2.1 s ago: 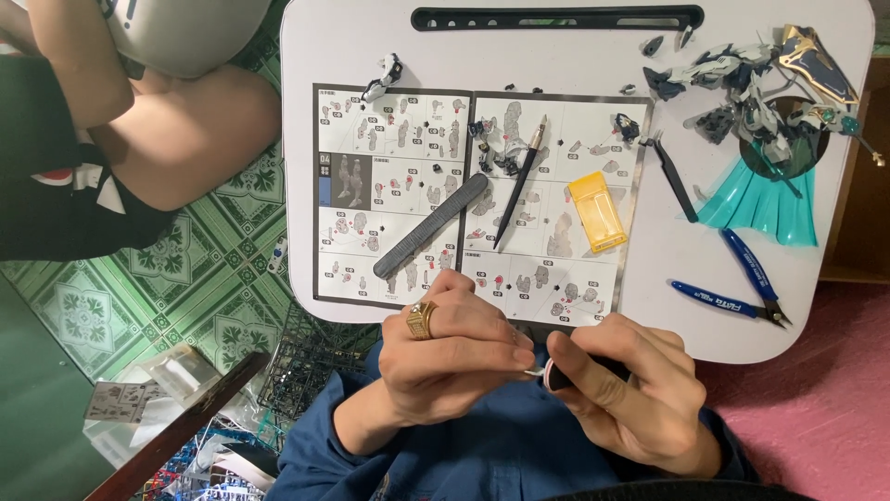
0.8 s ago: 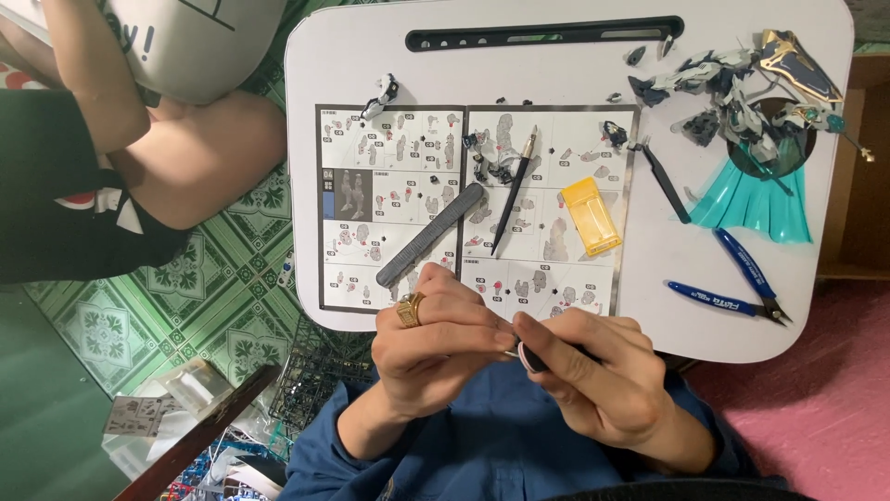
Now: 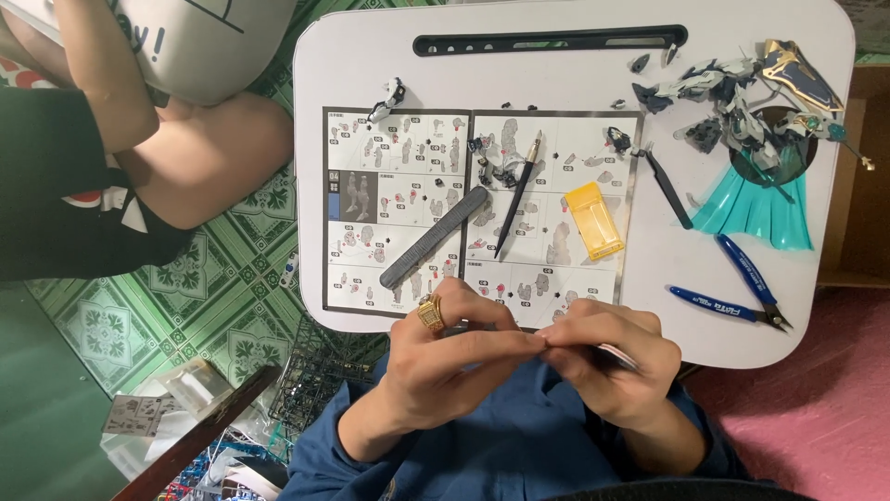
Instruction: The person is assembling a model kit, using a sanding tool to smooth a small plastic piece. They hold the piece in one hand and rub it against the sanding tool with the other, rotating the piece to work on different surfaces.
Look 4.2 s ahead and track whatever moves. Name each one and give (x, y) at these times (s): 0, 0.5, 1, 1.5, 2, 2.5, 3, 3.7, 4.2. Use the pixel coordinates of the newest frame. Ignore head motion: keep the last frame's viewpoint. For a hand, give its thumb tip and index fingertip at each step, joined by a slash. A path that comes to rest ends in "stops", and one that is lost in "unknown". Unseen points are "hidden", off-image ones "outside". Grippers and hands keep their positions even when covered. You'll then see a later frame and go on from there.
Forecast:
black sanding stick with pink edge: (612, 356) (638, 373) (636, 383) (627, 363) (638, 360) (632, 363) (636, 357) stops
small white plastic model piece: (540, 344) (555, 367) (552, 375) (546, 370) (536, 378) (533, 380) (538, 367) stops
left hand: (528, 345)/(535, 338) (549, 366)/(552, 355) (551, 376)/(554, 369) (543, 361)/(543, 359) (539, 373)/(538, 367) (528, 371)/(535, 371) (512, 369)/(531, 365) (517, 370)/(523, 363) (517, 376)/(524, 367)
right hand: (550, 356)/(549, 333) (567, 352)/(570, 345) (570, 386)/(574, 340) (581, 394)/(586, 337) (572, 390)/(571, 342) (567, 399)/(561, 349) (563, 380)/(569, 337) (556, 373)/(560, 335) (555, 367)/(559, 331)

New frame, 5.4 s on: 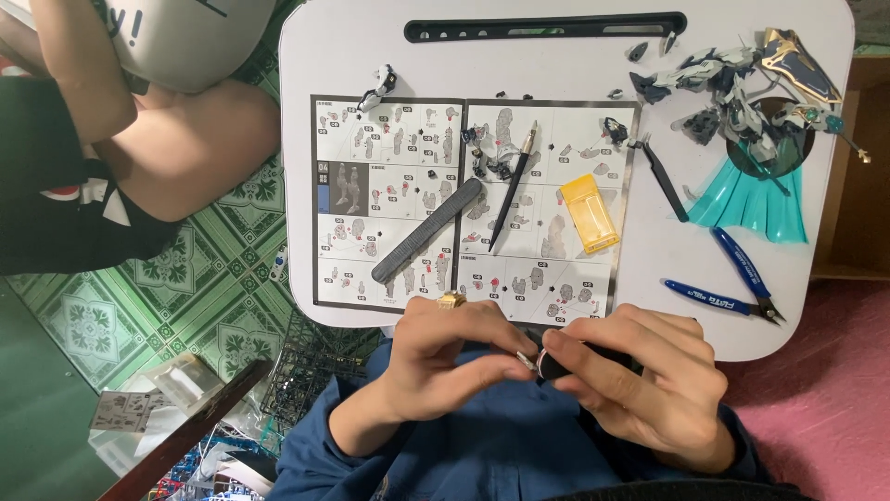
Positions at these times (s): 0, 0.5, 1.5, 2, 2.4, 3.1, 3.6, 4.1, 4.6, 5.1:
black sanding stick with pink edge: (605, 360) (599, 360) (593, 358) (592, 359) (596, 359) (599, 327) (609, 322) (612, 325) (618, 341) (640, 362)
small white plastic model piece: (526, 360) (521, 358) (515, 357) (515, 357) (514, 349) (538, 337) (542, 337) (540, 351) (546, 342) (554, 362)
left hand: (525, 369)/(524, 353) (525, 357)/(524, 354) (519, 356)/(518, 353) (517, 356)/(517, 353) (515, 355)/(514, 345) (530, 344)/(539, 338) (533, 343)/(532, 329) (531, 352)/(533, 345) (533, 351)/(528, 346) (540, 374)/(537, 349)
right hand: (561, 380)/(553, 336) (556, 381)/(549, 337) (548, 380)/(540, 336) (550, 384)/(542, 337) (558, 381)/(549, 333) (544, 347)/(531, 313) (554, 342)/(553, 323) (554, 354)/(551, 346) (550, 341)/(550, 332) (571, 361)/(572, 344)

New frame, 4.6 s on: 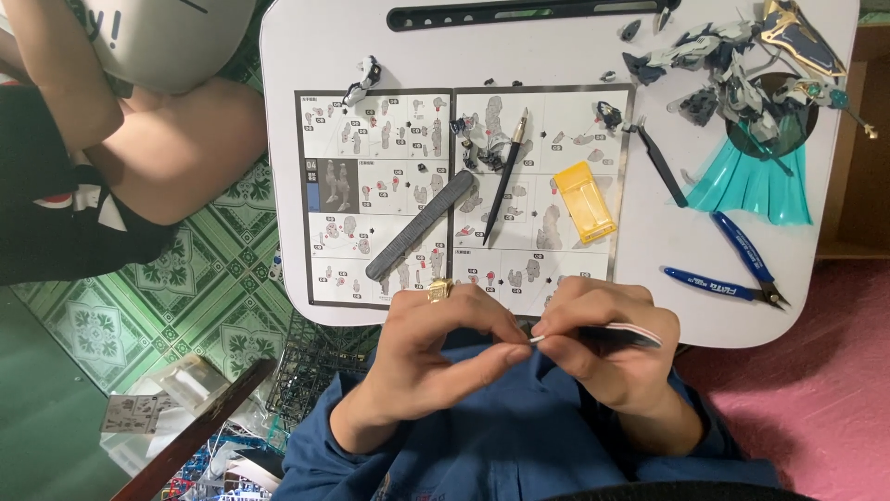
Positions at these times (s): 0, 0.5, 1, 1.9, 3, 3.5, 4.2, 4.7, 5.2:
black sanding stick with pink edge: (612, 335) (635, 357) (655, 369) (639, 385) (595, 338) (591, 337) (580, 327) (580, 332) (588, 348)
small white plastic model piece: (537, 340) (545, 360) (553, 366) (554, 347) (544, 347) stops
left hand: (522, 351)/(518, 344) (529, 374)/(526, 348) (540, 370)/(530, 354) (534, 350)/(536, 341) (545, 355)/(538, 347) (530, 350)/(534, 345) (532, 354)/(531, 344) (532, 344)/(533, 340) (533, 349)/(526, 346)
right hand: (542, 337)/(543, 328) (564, 358)/(564, 340) (563, 376)/(567, 354) (560, 356)/(575, 349) (584, 371)/(555, 295) (581, 366)/(553, 300) (581, 347)/(550, 285) (594, 354)/(560, 290) (605, 369)/(561, 314)

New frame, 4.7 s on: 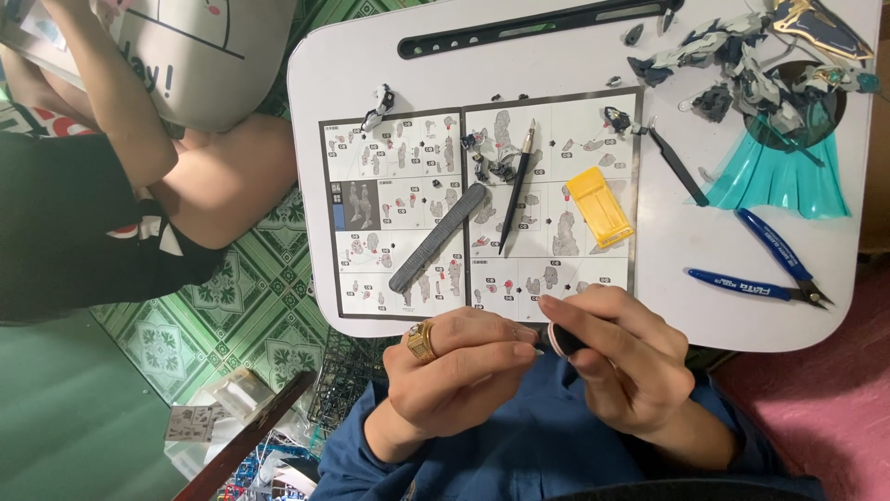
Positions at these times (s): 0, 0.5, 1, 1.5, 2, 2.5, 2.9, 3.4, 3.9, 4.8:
black sanding stick with pink edge: (574, 340) (584, 355) (579, 356) (579, 359) (590, 355) (624, 362) (633, 363) (637, 374) (622, 341) (591, 339)
left hand: (527, 352)/(524, 348) (528, 357)/(518, 354) (525, 355)/(515, 351) (516, 356)/(518, 354) (516, 347)/(514, 344) (530, 351)/(518, 339) (532, 354)/(515, 341) (528, 354)/(513, 348) (542, 366)/(528, 355) (528, 355)/(523, 349)
right hand: (587, 360)/(556, 299) (599, 375)/(559, 323) (589, 374)/(554, 323) (582, 381)/(560, 322) (557, 388)/(552, 315) (549, 343)/(556, 328) (551, 344)/(560, 322) (550, 358)/(561, 329) (559, 354)/(555, 346) (633, 388)/(585, 283)

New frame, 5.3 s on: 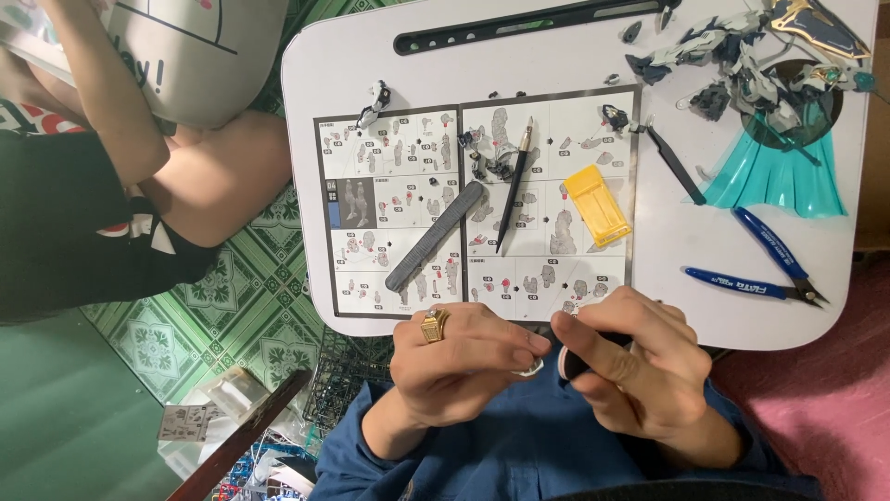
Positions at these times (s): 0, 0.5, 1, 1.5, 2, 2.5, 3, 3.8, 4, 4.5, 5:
black sanding stick with pink edge: (601, 352) (608, 346) (626, 348) (631, 345) (628, 345) (626, 345) (587, 330) (615, 333) (616, 335) (622, 342) (626, 368)
small white plastic model piece: (530, 369) (530, 371) (533, 351) (533, 342) (533, 342) (533, 347) (543, 351) (539, 341) (533, 344) (520, 351) (508, 350)
left hand: (522, 361)/(523, 361) (524, 360)/(528, 360) (507, 350)/(527, 351) (498, 345)/(525, 344) (499, 346)/(529, 343) (503, 346)/(528, 347) (523, 354)/(534, 351) (539, 347)/(522, 337) (539, 350)/(516, 341) (512, 352)/(516, 337) (497, 345)/(507, 333)
right hand: (590, 386)/(563, 321) (563, 388)/(541, 324) (555, 377)/(546, 320) (550, 367)/(548, 313) (548, 374)/(542, 319) (551, 374)/(542, 319) (542, 370)/(532, 273) (550, 345)/(542, 329) (549, 346)/(541, 334) (564, 356)/(549, 307) (546, 360)/(550, 322)

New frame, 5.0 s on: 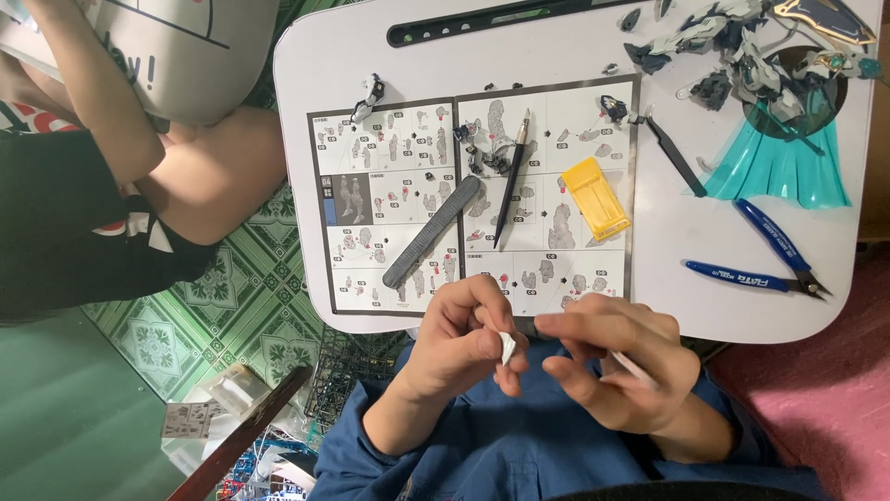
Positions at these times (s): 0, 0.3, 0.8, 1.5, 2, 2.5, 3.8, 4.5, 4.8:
black sanding stick with pink edge: (626, 365) (625, 384) (609, 364) (626, 358) (600, 334) (571, 327) (597, 347) (578, 321) (569, 323)
small white plastic model piece: (506, 347) (515, 351) (525, 326) (531, 335) (526, 332) (514, 335) (520, 327) (532, 322) (528, 321)
left hand: (495, 341)/(505, 329) (505, 345)/(514, 335) (521, 330)/(511, 314) (519, 341)/(516, 328) (521, 343)/(510, 331) (505, 338)/(504, 332) (514, 331)/(512, 327) (520, 334)/(524, 308) (522, 333)/(528, 302)
right hand: (544, 357)/(548, 319) (544, 367)/(549, 330) (532, 338)/(540, 310) (563, 353)/(549, 314) (555, 349)/(556, 263) (563, 346)/(560, 275) (537, 339)/(536, 314) (546, 309)/(534, 305) (544, 308)/(524, 303)

